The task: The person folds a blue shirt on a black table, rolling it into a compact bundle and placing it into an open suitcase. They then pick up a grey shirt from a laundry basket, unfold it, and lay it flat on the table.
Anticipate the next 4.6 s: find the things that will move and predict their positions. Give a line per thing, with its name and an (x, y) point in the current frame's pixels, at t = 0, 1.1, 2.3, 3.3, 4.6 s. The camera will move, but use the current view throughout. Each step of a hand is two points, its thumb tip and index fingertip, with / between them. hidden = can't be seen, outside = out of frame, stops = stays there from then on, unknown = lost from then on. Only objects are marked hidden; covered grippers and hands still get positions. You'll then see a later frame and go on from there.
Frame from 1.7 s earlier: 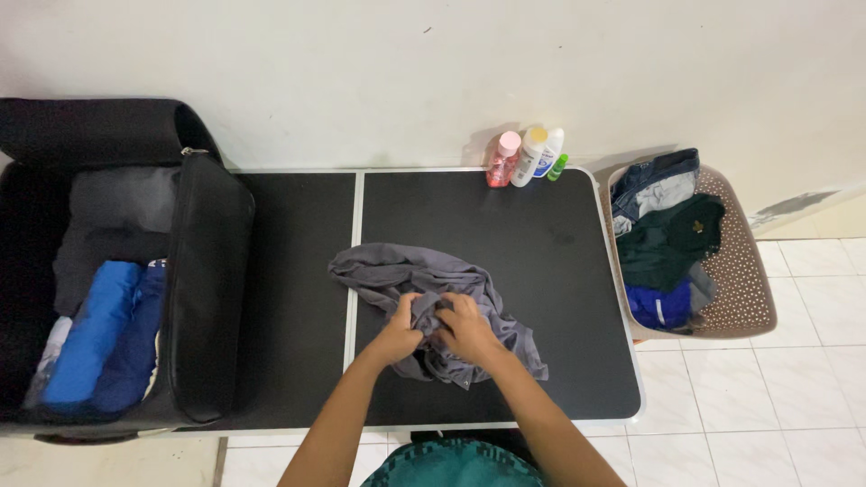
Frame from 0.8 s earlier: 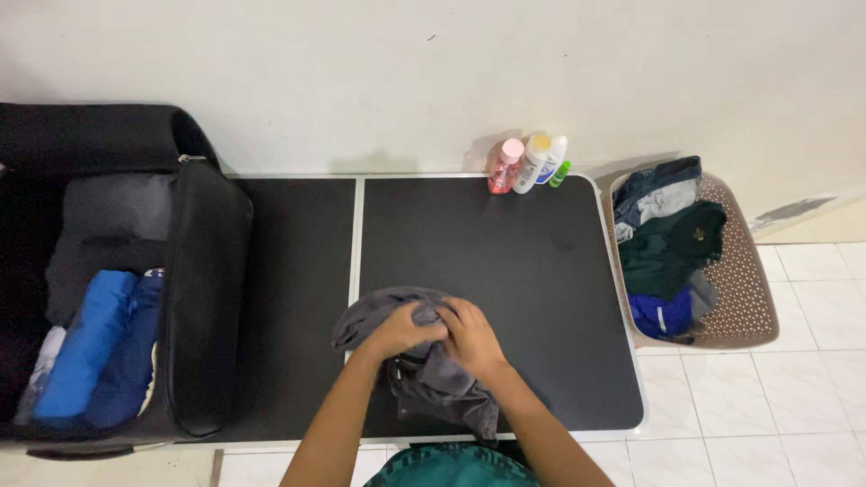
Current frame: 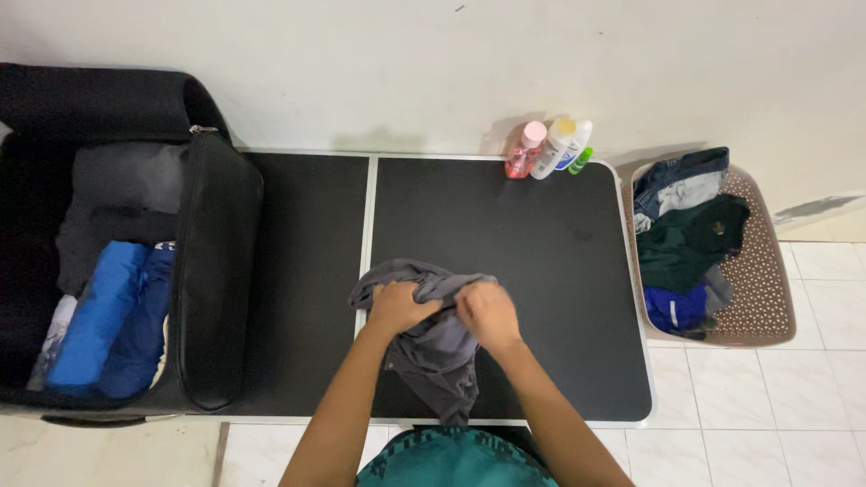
grey shirt: (430, 331) (437, 313) (426, 305) (425, 302) (441, 307)
left hand: (433, 302)/(419, 294) (424, 301)/(411, 261) (409, 288)/(406, 267) (439, 293)/(447, 281) (433, 283)/(445, 277)
right hand: (457, 300)/(461, 293) (448, 287)/(448, 281) (453, 273)/(461, 249) (461, 296)/(456, 283) (454, 283)/(450, 273)

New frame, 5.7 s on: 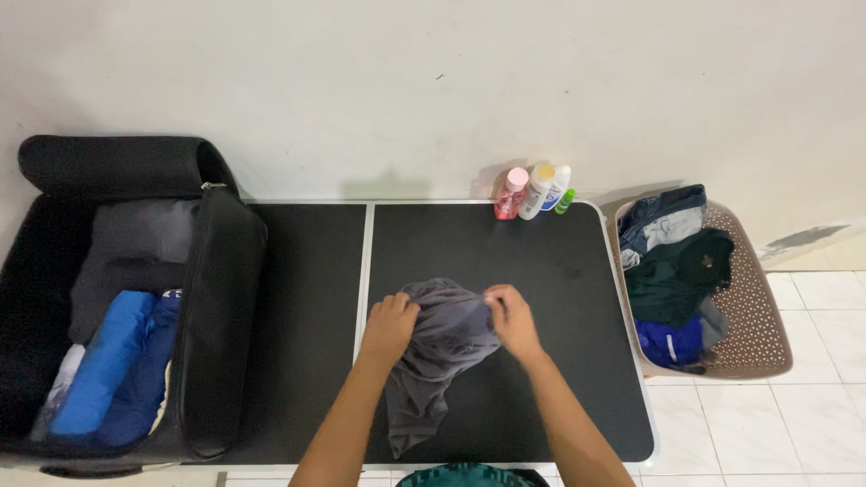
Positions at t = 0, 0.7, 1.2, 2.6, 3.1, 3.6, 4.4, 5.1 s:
grey shirt: (436, 345) (432, 347) (432, 345) (435, 348) (453, 320) (448, 330) stops
left hand: (414, 316)/(415, 309) (431, 314)/(420, 305) (420, 326)/(433, 308) (437, 309)/(442, 297) (402, 369)/(402, 351) (371, 349)/(373, 344) (409, 351)/(412, 346) (428, 338)/(436, 322)
right hand: (489, 299)/(491, 297) (438, 330)/(443, 304) (475, 294)/(474, 297) (483, 317)/(480, 293) (540, 290)/(554, 265) (493, 313)/(489, 302) (488, 306)/(482, 304) (481, 316)/(479, 306)

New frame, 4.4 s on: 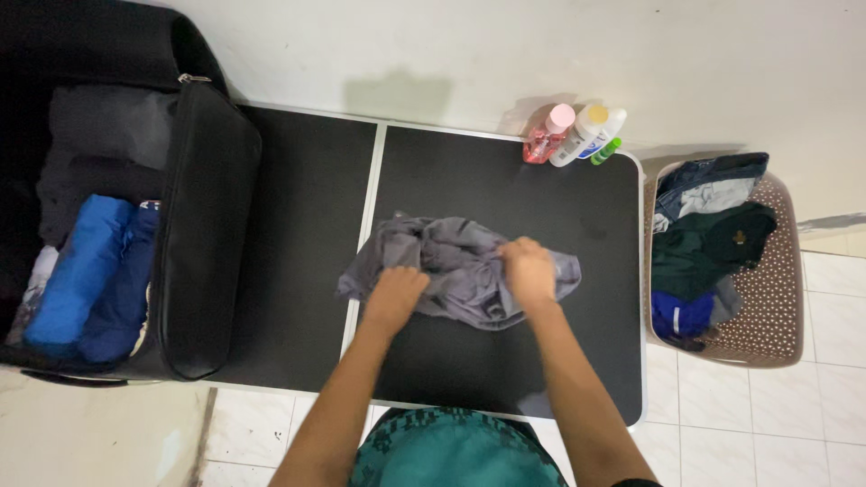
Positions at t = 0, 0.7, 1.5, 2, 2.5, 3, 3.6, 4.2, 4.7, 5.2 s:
grey shirt: (457, 271) (463, 276) (467, 275) (466, 277) (470, 284) (482, 276) (464, 276) (451, 283) (453, 282) (479, 266)
left hand: (418, 289)/(422, 285) (440, 282)/(452, 266) (380, 244)/(388, 231) (389, 282)/(399, 255) (402, 268)/(406, 260) (419, 298)/(422, 288) (345, 263)/(339, 249) (398, 279)/(383, 261) (316, 233)/(312, 230) (395, 271)/(380, 263)
right hand: (507, 256)/(502, 253) (499, 265)/(498, 254) (567, 245)/(566, 240) (539, 279)/(546, 254) (543, 295)/(539, 275) (483, 284)/(497, 257) (600, 284)/(604, 278) (483, 284)/(488, 262) (595, 250)/(597, 249) (499, 273)/(501, 262)

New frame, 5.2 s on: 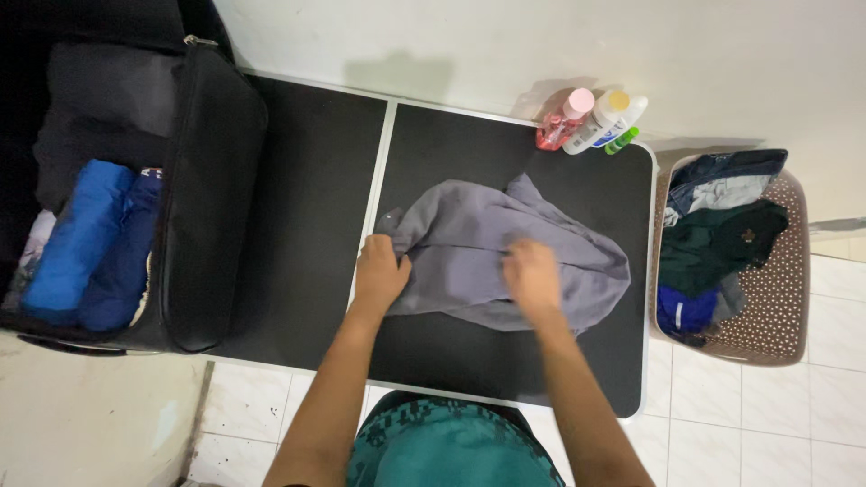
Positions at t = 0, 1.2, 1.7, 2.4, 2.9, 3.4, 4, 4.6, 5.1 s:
grey shirt: (490, 257) (509, 266) (500, 270) (509, 259) (499, 266) (507, 261) (509, 259) (507, 261) (507, 266)
left hand: (403, 257)/(388, 248) (436, 293)/(430, 285) (412, 326)/(411, 318) (433, 280)/(435, 275) (398, 239)/(400, 233) (453, 319)/(458, 302) (443, 253)/(449, 244) (438, 287)/(438, 282) (457, 301)/(459, 292)
right hand: (510, 265)/(512, 253) (452, 266)/(452, 264) (505, 221)/(511, 221) (470, 276)/(469, 264) (523, 224)/(525, 221) (475, 286)/(483, 283) (487, 283)/(480, 273) (506, 290)/(508, 283) (487, 306)/(486, 300)

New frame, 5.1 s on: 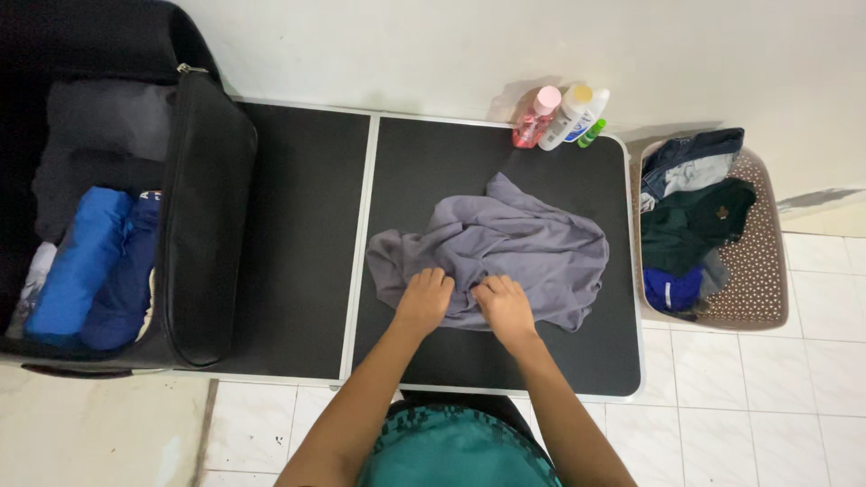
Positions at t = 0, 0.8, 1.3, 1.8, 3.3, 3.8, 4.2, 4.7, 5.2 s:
grey shirt: (492, 257) (490, 273) (491, 281) (492, 280) (468, 266) (477, 268) (480, 275) (468, 275) (470, 306)
left hand: (448, 296)/(449, 287) (457, 372)/(455, 372) (422, 381)/(399, 380) (392, 404)/(393, 391) (421, 331)/(404, 310) (327, 297)/(319, 290) (392, 393)/(380, 358) (392, 367)/(388, 359) (384, 383)/(380, 384)
right hand: (477, 298)/(475, 292) (480, 320)/(491, 305) (494, 329)/(492, 324) (543, 335)/(554, 308) (538, 332)/(541, 328) (614, 267)/(613, 268) (637, 312)/(637, 311) (581, 323)/(585, 307) (606, 350)/(614, 348)

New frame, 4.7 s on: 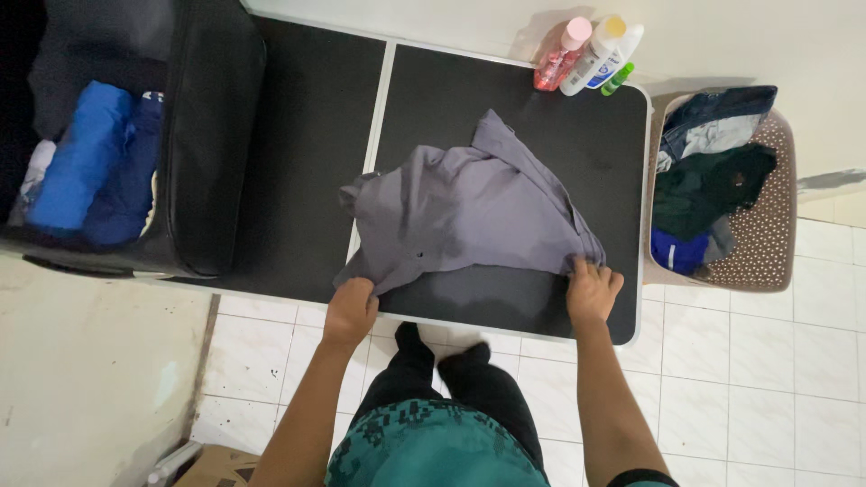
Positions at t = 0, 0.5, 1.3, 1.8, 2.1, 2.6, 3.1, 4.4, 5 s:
grey shirt: (460, 214) (457, 243) (462, 236) (487, 249) (487, 270) (487, 332) outside outside outside
left hand: (374, 296)/(371, 287) (364, 310)/(360, 310) (377, 321)/(380, 307) (360, 287)/(368, 279) (324, 283)/(335, 271) (310, 376)/(310, 362) outside outside outside
right hand: (573, 275)/(579, 259) (594, 300)/(602, 300) (574, 280)/(588, 267) (650, 268)/(655, 258) (678, 302)/(675, 286) (693, 361)/(701, 362) outside outside outside

